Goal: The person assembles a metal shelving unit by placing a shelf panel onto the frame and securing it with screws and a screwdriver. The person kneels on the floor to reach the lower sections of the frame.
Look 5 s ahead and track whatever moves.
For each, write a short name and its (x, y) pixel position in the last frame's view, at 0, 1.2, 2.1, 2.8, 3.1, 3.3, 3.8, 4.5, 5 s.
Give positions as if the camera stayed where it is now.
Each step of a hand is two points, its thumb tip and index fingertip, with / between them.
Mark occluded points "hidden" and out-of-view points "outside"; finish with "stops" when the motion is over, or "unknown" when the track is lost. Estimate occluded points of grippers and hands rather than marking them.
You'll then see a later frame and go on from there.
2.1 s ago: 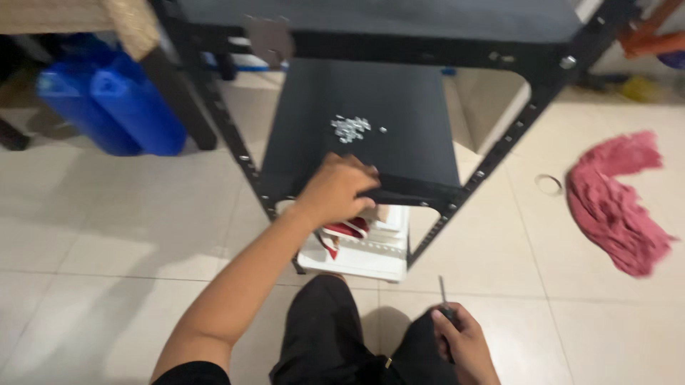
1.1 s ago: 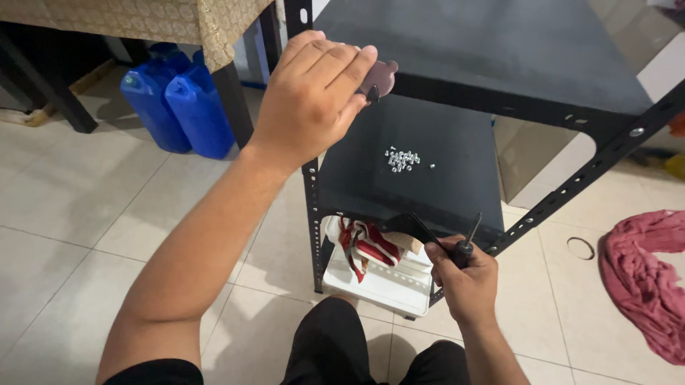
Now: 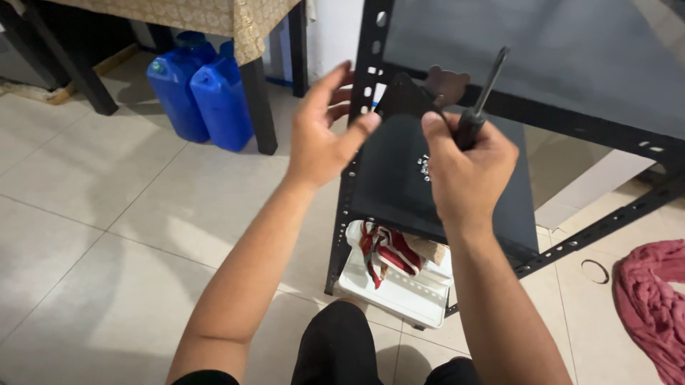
black-handled screwdriver: (477, 110) (492, 196) (526, 165) (484, 109) (472, 98) (443, 101) (390, 138) (391, 147) (499, 228)
black metal corner bracket: (405, 98) (422, 185) (426, 149) (400, 99) (395, 98) (393, 101) (381, 103) (387, 103) (403, 86)
left hand: (373, 117)/(349, 64) (420, 199)/(411, 154) (385, 149)/(353, 117) (370, 138)/(352, 74) (377, 136)/(352, 75) (397, 130)/(351, 71) (389, 124)/(356, 78) (389, 129)/(362, 84) (378, 161)/(366, 138)
right hand: (432, 115)/(429, 124) (446, 195)/(453, 203) (466, 155)/(463, 152) (434, 96)/(431, 101) (431, 93)/(435, 98) (428, 105)/(450, 102) (387, 108)/(402, 99) (399, 103)/(394, 100) (469, 183)/(482, 170)

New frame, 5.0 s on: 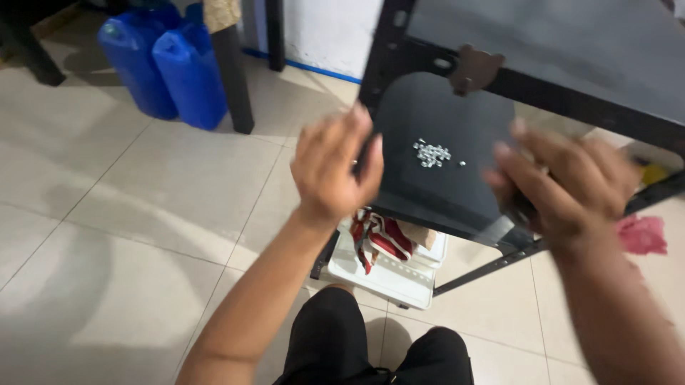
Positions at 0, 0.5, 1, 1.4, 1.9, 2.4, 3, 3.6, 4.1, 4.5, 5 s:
black-handled screwdriver: (518, 212) (497, 214) (497, 207) (498, 225) (480, 219) (479, 205) (453, 192) (427, 124) hidden hidden hidden
black metal corner bracket: (409, 60) (409, 60) (409, 60) (409, 60) (409, 60) (409, 60) (409, 60) (409, 60) (425, 49) (429, 12) (430, 12)
small silver nut: (462, 163) (462, 163) (480, 153) (485, 184) hidden hidden hidden hidden hidden hidden hidden
small silver screw: hidden hidden hidden hidden hidden hidden (364, 84) (411, 38) (400, 22) (394, 21) (388, 21)
left hand: (383, 139)/(372, 113) (465, 148)/(466, 142) (479, 155)/(479, 155) (470, 181)/(476, 176) (398, 141)/(401, 140) (378, 214)/(380, 210) (367, 104)/(357, 91) (414, 63)/(406, 44) (412, 44)/(381, 29) stops
right hand: (486, 163)/(499, 148) (487, 186)/(495, 170) (497, 181)/(503, 167) (491, 189)/(497, 183) (476, 187)/(481, 182) (476, 184)/(479, 178) (431, 156)/(426, 152) (402, 100)/(400, 103) (395, 78)/(386, 58) (411, 76)/(394, 51) (412, 71)/(393, 53)

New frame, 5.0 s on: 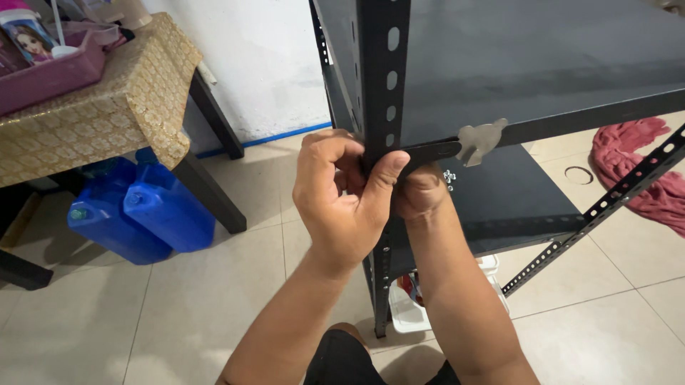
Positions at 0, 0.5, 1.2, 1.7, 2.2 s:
black-handled screwdriver: hidden hidden (467, 185) (505, 194) (523, 237)
black metal corner bracket: (422, 154) (424, 160) (431, 162) (445, 167) (437, 167)
left hand: (405, 157)/(359, 153) (403, 163)/(348, 142) (421, 160)/(344, 112) (431, 172)/(373, 95) (440, 163)/(390, 98)
right hand: (403, 162)/(373, 144) (405, 177)/(374, 146) (418, 189)/(406, 149) (452, 210)/(442, 185) (484, 195)/(464, 185)

